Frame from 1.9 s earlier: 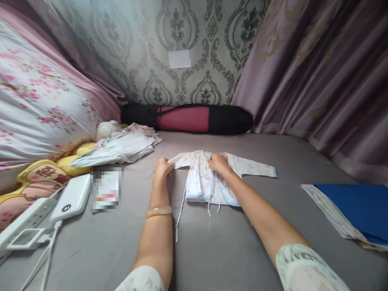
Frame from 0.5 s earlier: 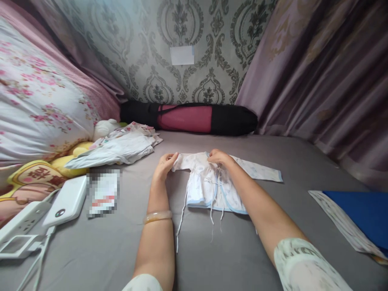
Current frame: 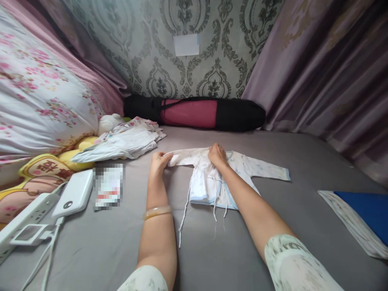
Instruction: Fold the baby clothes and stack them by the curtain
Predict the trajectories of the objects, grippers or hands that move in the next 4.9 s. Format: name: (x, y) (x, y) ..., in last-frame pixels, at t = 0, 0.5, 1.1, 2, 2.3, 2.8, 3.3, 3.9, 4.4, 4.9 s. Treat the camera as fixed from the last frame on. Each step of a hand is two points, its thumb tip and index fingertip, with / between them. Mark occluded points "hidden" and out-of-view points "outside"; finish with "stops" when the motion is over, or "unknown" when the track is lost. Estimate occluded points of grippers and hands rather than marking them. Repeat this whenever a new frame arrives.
left hand: (172, 156)/(171, 157) (165, 153)/(164, 154) (167, 152)/(164, 154) (188, 207)/(178, 203) (178, 205)/(176, 207) (220, 196)/(218, 195) (210, 194)/(212, 192) (217, 195)/(220, 192) (226, 201)/(228, 205) (221, 206)/(223, 206)
right hand: (211, 149)/(213, 148) (209, 150)/(206, 152) (198, 156)/(201, 150) (222, 159)/(222, 152) (238, 170)/(234, 169) (224, 193)/(225, 187) (230, 191)/(225, 186) (225, 183)/(227, 183) (221, 181)/(222, 180) (219, 187)/(221, 187)

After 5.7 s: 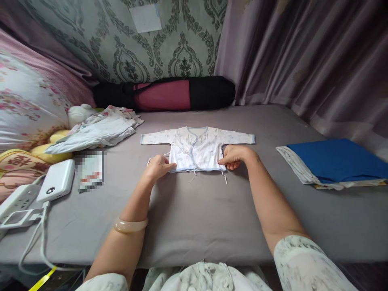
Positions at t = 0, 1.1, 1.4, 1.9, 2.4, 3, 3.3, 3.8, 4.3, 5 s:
left hand: (175, 166)/(169, 168) (171, 167)/(164, 167) (180, 160)/(181, 160) (194, 164)/(188, 151) (196, 167)/(186, 150) (199, 154)/(198, 152) (194, 159)/(199, 155) (192, 161)/(195, 155) (197, 159)/(195, 153) (202, 165)/(198, 154)
right hand: (218, 165)/(226, 167) (224, 160)/(233, 163) (203, 132)/(203, 136) (197, 137)/(197, 138) (200, 134)/(200, 135) (202, 135)/(199, 135) (204, 136)/(200, 136) (202, 135)/(202, 132) (202, 136)/(202, 135) unknown

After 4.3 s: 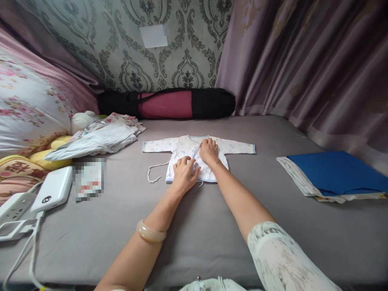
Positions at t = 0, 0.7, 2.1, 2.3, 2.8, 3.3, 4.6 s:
left hand: (198, 168)/(197, 162) (203, 174)/(199, 163) (204, 173)/(199, 163) (195, 166)/(189, 158) (194, 169)/(182, 159) (191, 169)/(183, 160) (175, 177)/(167, 178)

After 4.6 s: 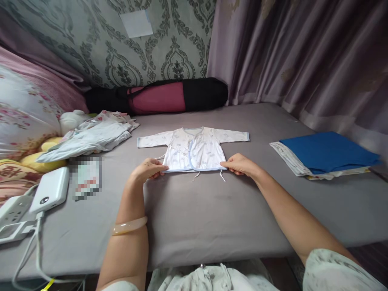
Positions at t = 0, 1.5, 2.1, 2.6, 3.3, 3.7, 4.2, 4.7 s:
left hand: (171, 169)/(163, 170) (152, 170)/(145, 174) (140, 163)/(140, 166) (202, 145)/(204, 147) (221, 151)/(217, 143) (224, 152)/(218, 143) (225, 153)/(215, 143) (226, 153)/(217, 145)
right hand: (221, 165)/(230, 168) (224, 160)/(232, 168) (226, 158)/(233, 165) (228, 151)/(228, 155) (227, 140)/(221, 140) (226, 138)/(221, 138) (202, 134)/(203, 129) (207, 127)/(204, 126)

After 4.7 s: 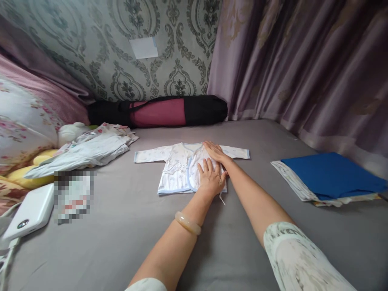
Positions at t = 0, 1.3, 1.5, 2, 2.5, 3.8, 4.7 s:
left hand: (227, 172)/(217, 162) (215, 154)/(215, 147) (216, 154)/(215, 147) (221, 159)/(217, 147) (213, 147)/(210, 142) (190, 151)/(192, 143) (188, 155)/(191, 148)
right hand: (206, 143)/(204, 141) (247, 143)/(246, 141) (247, 142)/(246, 140) (239, 134)/(240, 134) (225, 134)/(225, 134) (206, 151)/(206, 145) (204, 153)/(208, 146)

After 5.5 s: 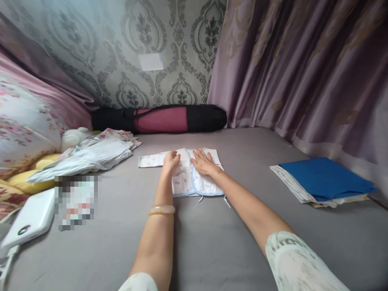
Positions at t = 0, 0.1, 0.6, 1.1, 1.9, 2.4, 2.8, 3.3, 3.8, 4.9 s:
left hand: (179, 154)/(178, 152) (177, 154)/(175, 151) (147, 160)/(137, 162) (146, 162)/(141, 162) (145, 144)/(147, 143) (166, 138)/(168, 142) (190, 145)/(192, 148) (175, 156)/(176, 148) (179, 161)/(178, 151) (190, 157)/(187, 152)
right hand: (192, 159)/(194, 152) (191, 160)/(192, 153) (184, 157)/(183, 152) (174, 156)/(175, 154) (166, 162)/(173, 152) (189, 144)/(186, 147) (201, 147)/(196, 151) (198, 152)/(197, 154) (203, 156)/(204, 151) (193, 160)/(190, 154)

